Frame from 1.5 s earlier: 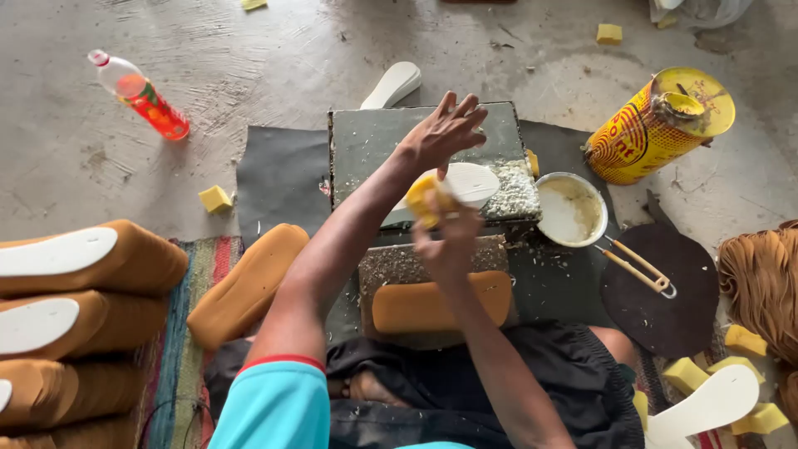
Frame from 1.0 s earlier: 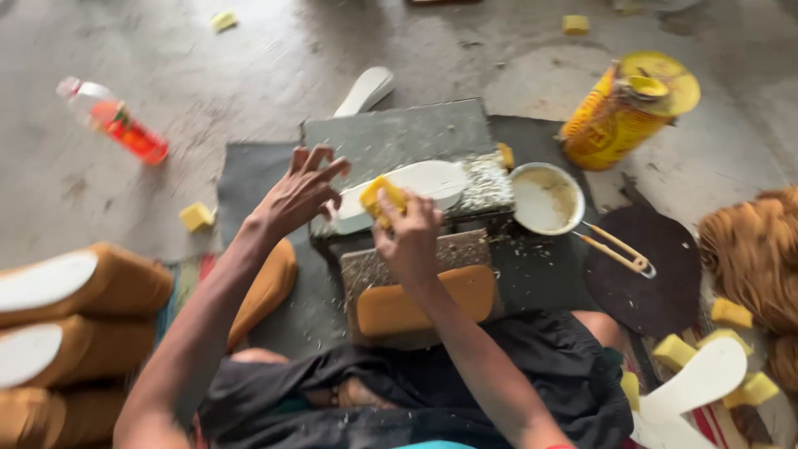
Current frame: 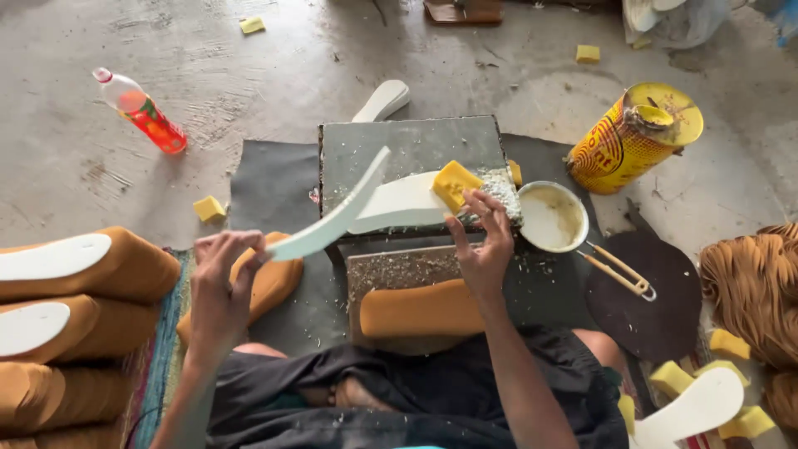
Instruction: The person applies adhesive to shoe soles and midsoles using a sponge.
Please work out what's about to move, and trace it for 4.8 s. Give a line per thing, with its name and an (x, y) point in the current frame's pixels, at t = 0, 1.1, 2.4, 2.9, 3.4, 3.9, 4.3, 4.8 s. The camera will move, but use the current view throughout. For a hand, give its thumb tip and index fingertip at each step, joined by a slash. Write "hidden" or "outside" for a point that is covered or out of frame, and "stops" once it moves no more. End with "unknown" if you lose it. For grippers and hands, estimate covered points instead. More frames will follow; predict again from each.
white foam midsole: (342, 220) (437, 314) (431, 314) stops
left hand: (253, 254)/(258, 239) (374, 320)/(358, 302) (383, 319)/(379, 297) (332, 396)/(325, 367) (285, 401)/(282, 382) (232, 365)/(227, 349) (224, 397)/(210, 394) (233, 389)/(224, 381)
right hand: (443, 215)/(462, 188) (491, 301)/(509, 288) (467, 359)/(439, 315) (393, 422)/(398, 412) outside outside outside/(380, 446) outside

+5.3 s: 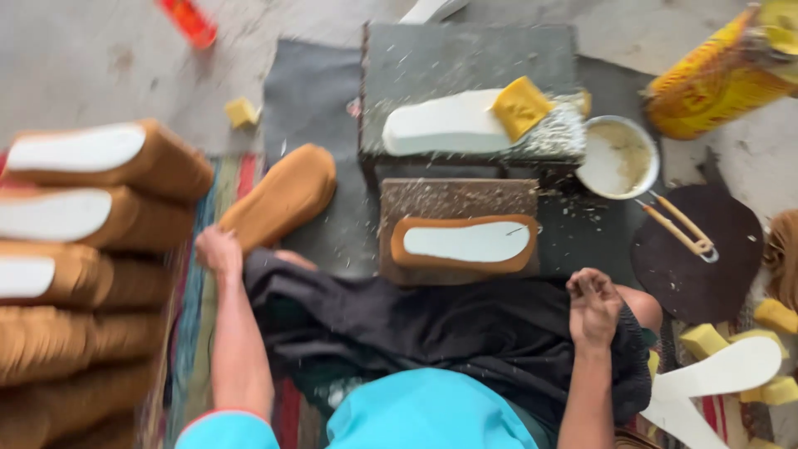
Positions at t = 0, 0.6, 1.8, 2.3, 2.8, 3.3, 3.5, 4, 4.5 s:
yellow glue sponge: (521, 107) (521, 107) (521, 107) (521, 107) (521, 107) (616, 159) (607, 172) (473, 111) (492, 91)
tan sole sheet: (276, 196) (267, 204) (485, 240) (463, 243) (470, 239) stops
left hand: (233, 229)/(223, 228) (216, 214)/(210, 217) (396, 241)/(396, 230) (393, 240)/(386, 231) (402, 165)/(399, 138) (388, 156)/(397, 152) (380, 151)/(392, 150) (390, 140)/(406, 139) (394, 154)/(402, 146)
right hand: (586, 277)/(586, 272) (578, 273)/(574, 272) (535, 238)/(539, 227) (520, 243)/(527, 252) (542, 146)/(569, 141) (620, 163)/(641, 157) (618, 180)/(619, 162) (497, 130)/(472, 115) (491, 110)/(487, 100)

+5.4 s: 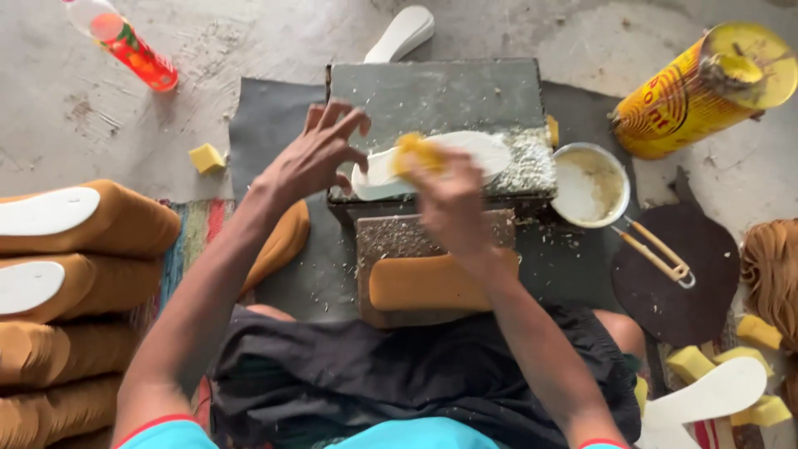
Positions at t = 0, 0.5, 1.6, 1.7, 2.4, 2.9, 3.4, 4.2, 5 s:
yellow glue sponge: (416, 157) (541, 138) (482, 145) stops
white foam midsole: (443, 148) (436, 161) (448, 279) (443, 277) (433, 273) (431, 277) (437, 279) (437, 279) hidden
tan sole sheet: (281, 242) (281, 242) (281, 242) (281, 242) (281, 242) (281, 242) (234, 252) (388, 342) (436, 281)
left hand: (349, 199)/(364, 176) (343, 159)/(346, 148) (373, 281)/(357, 254) (369, 283)/(353, 258) (381, 277)/(363, 259) (384, 291)/(380, 265) (200, 288)/(184, 290) (310, 330)/(323, 311) (363, 289)/(358, 281)
right hand: (422, 186)/(408, 162) (533, 165)/(561, 138) (513, 262)/(523, 249) (504, 266)/(517, 250) (489, 283)/(474, 262) (475, 305)/(443, 269) (574, 305)/(584, 293) (443, 343)/(446, 331) (491, 260)/(508, 253)

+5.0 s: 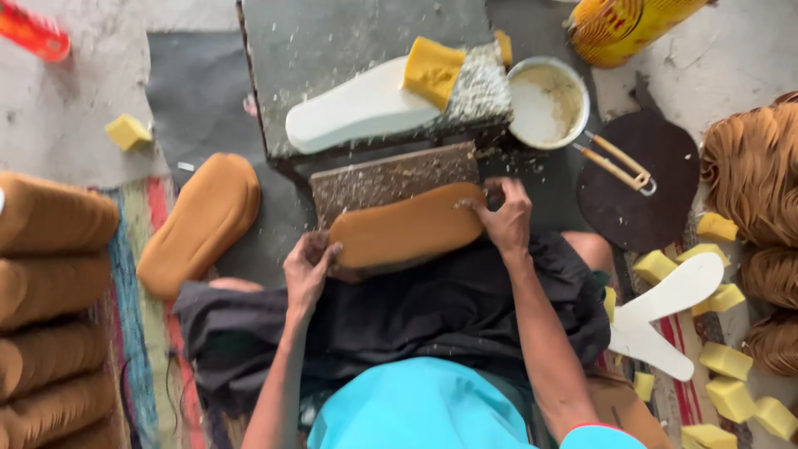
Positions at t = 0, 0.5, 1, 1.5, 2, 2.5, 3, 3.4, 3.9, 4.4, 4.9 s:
yellow glue sponge: (433, 71) (433, 71) (466, 63) (561, 112) (393, 61) (354, 83) (394, 89) (446, 111) (536, 67) (436, 70) (430, 71)
white foam midsole: (364, 101) (364, 101) (364, 101) (364, 101) (364, 101) (364, 101) (364, 101) (364, 101) (401, 83) (287, 194) (392, 258)
left hand: (336, 243)/(331, 235) (303, 225)/(289, 213) (318, 142)/(323, 135) (314, 143)/(310, 122) (298, 134)/(313, 129) (312, 146)/(323, 142) (445, 64)/(490, 8) (332, 115)/(346, 77) (309, 121)/(310, 112) (210, 234)/(205, 217) (313, 287)/(307, 276)
right hand: (467, 197)/(483, 188) (539, 157)/(538, 165) (464, 90)/(471, 59) (567, 125)/(571, 113) (419, 99)/(390, 66) (420, 87)/(392, 68) (376, 107)/(383, 86) (430, 147)/(433, 105) (529, 90)/(554, 59) (408, 141)/(431, 91) (446, 242)/(449, 221)

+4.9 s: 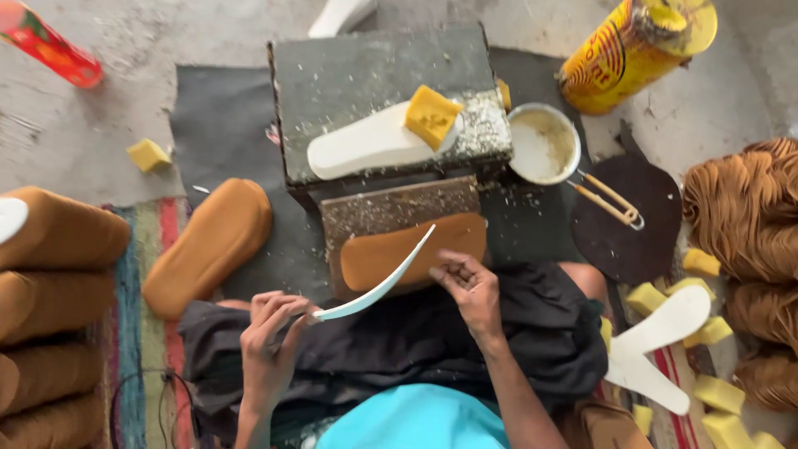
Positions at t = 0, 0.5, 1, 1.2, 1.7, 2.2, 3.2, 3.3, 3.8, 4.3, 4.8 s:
white foam midsole: (385, 286) (408, 258) (403, 258) (401, 255) (403, 255) (401, 257) (401, 257) (401, 257) (401, 257) hidden hidden
tan sole sheet: (207, 247) (207, 247) (207, 247) (207, 247) (207, 247) (207, 247) (210, 238) (292, 276) (406, 300) (418, 254) (407, 257)
left hand: (308, 318)/(303, 306) (331, 282)/(312, 257) (346, 272)/(324, 255) (347, 270)/(326, 257) (349, 269)/(329, 255) (248, 262)/(235, 255) (266, 270)/(274, 239) (317, 311)/(337, 269) (320, 320)/(322, 313) (337, 278)/(334, 268) (337, 273)/(328, 266)
right hand: (433, 276)/(436, 257) (471, 247)/(481, 231) (453, 239)/(468, 233) (458, 240)/(457, 239) (453, 276)/(413, 248) (438, 305)/(434, 306) (396, 293)/(418, 267) (363, 294)/(394, 227) (454, 307)/(463, 284) (459, 239)/(467, 228) (450, 244)/(469, 236)

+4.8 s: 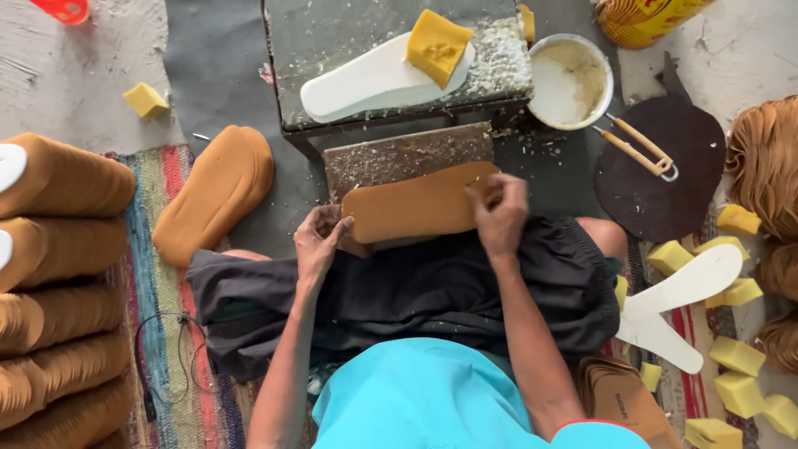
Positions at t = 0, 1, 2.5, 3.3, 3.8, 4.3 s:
yellow glue sponge: (438, 47) (556, 35) (484, 7) (404, 86) (510, 33) (459, 42)
white foam midsole: (380, 74) (380, 74) (380, 74) (380, 74) (391, 59) (341, 179)
left hand: (349, 219)/(340, 210) (330, 130)/(325, 100) (329, 115)/(338, 107) (314, 122)/(329, 95) (279, 71)/(287, 60) (230, 218)/(224, 200)
right hand: (470, 189)/(490, 181) (554, 67)/(582, 49) (478, 28)/(475, 15) (403, 128)/(396, 76) (505, 61)/(531, 27) (426, 116)/(436, 72)

